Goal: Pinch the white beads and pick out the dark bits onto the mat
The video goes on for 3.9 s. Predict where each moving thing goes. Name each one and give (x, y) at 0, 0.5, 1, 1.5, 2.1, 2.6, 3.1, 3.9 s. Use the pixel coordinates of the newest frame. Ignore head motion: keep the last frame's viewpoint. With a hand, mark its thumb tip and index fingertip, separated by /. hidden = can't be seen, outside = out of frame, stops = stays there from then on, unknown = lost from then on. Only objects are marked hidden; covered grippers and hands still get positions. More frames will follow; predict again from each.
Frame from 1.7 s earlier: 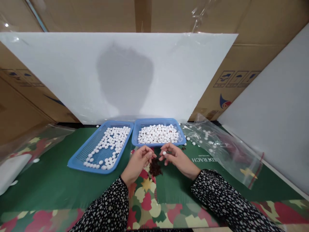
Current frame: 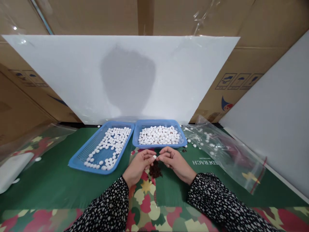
left hand: (158, 157)/(156, 155) (157, 155)/(156, 155) (158, 156)/(157, 157) (158, 156)/(155, 157) (153, 151)/(152, 158) (154, 152)/(154, 156) (158, 157)/(156, 155) (158, 156)/(156, 157)
right hand: (159, 157)/(162, 155) (158, 158)/(159, 158) (158, 160)/(158, 160) (158, 157)/(155, 155) (159, 162)/(156, 161) (161, 162)/(161, 163) (158, 159)/(159, 162) (157, 159)/(159, 162)

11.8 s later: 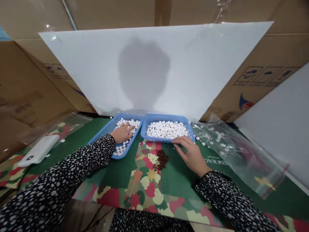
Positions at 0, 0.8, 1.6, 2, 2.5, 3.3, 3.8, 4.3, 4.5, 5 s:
handful of white beads: hidden (139, 132) (155, 152) (156, 151) (156, 148) (157, 148) (157, 151) (154, 147) (153, 145) (152, 150)
white bead: hidden hidden (162, 145) (163, 147) (164, 147) (164, 148) (172, 139) hidden hidden hidden
right hand: (176, 145)/(172, 144) (168, 159)/(166, 160) (168, 154)/(167, 156) (169, 151)/(168, 153) (167, 150)/(168, 150) (166, 149)/(168, 150) (172, 139)/(170, 137) (161, 150)/(158, 144) (166, 149)/(166, 148) (169, 156)/(167, 156)

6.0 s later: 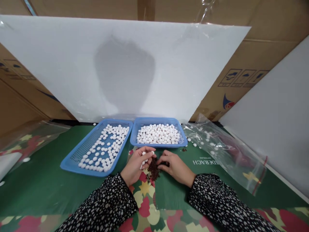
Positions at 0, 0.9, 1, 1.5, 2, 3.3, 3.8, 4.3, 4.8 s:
left hand: (154, 153)/(154, 152) (156, 153)/(155, 153) (156, 153)/(155, 154) (157, 154)/(156, 155) (157, 155)/(157, 155) (152, 152)/(153, 155) (150, 148)/(146, 161) (153, 151)/(150, 155) (153, 151)/(153, 152)
right hand: (158, 167)/(157, 167) (160, 157)/(161, 158) (160, 157)/(161, 157) (160, 157)/(160, 159) (160, 158)/(160, 159) (155, 156)/(148, 152) (188, 128)/(187, 123) (160, 174)/(158, 174) (161, 156)/(160, 157)

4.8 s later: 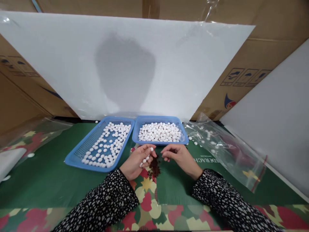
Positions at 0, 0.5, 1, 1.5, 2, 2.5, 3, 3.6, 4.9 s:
handful of white beads: (144, 160) (147, 161) (146, 161) (144, 161) (142, 162) (144, 159) (145, 155) (144, 154) hidden
left hand: (155, 148)/(155, 149) (157, 148)/(156, 152) (157, 150)/(157, 152) (156, 150)/(155, 151) (152, 151)/(149, 153) (157, 151)/(156, 153) (157, 150)/(155, 153) (158, 151)/(153, 155) (155, 149)/(155, 150)
right hand: (162, 153)/(162, 154) (160, 153)/(161, 153) (159, 153)/(159, 155) (157, 153)/(156, 148) (169, 136)/(166, 132) (161, 157)/(160, 160) (159, 154)/(159, 156) (157, 155)/(157, 154) (162, 156)/(162, 156)

